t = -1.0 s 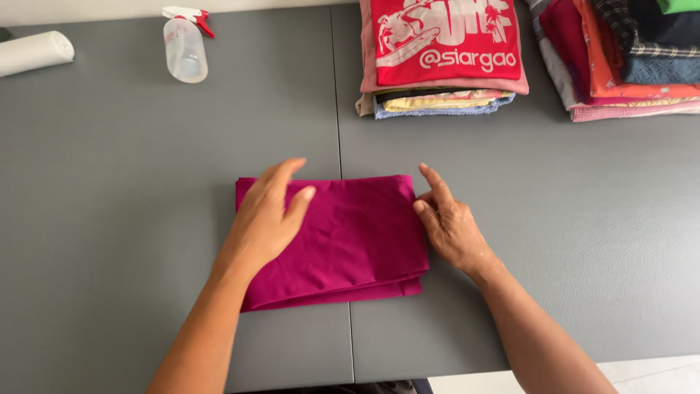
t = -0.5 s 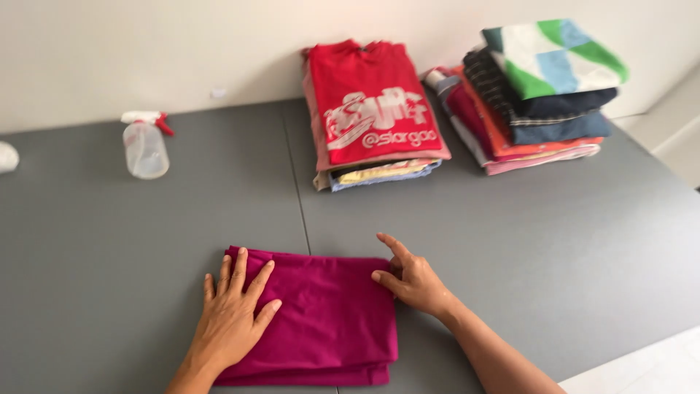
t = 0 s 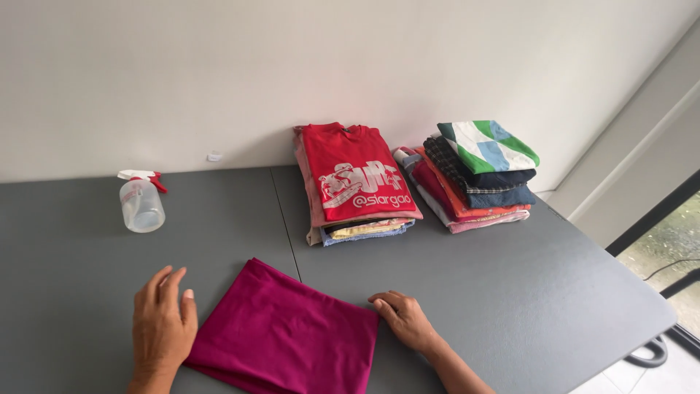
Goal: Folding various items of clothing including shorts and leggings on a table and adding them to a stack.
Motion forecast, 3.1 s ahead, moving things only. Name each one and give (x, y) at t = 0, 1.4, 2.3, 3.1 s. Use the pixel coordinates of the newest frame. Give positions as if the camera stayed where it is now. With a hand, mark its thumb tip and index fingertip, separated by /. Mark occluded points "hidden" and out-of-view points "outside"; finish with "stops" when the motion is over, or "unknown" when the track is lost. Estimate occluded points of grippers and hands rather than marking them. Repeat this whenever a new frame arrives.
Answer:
folded magenta garment: (287, 332) (285, 346) (275, 358) (287, 350)
left hand: (185, 290)/(182, 271) (224, 313)/(213, 317) (223, 324)/(234, 325) (220, 324)/(227, 307)
right hand: (375, 298)/(368, 301) (303, 330)/(304, 319) (304, 337)/(286, 329) (314, 331)/(291, 322)

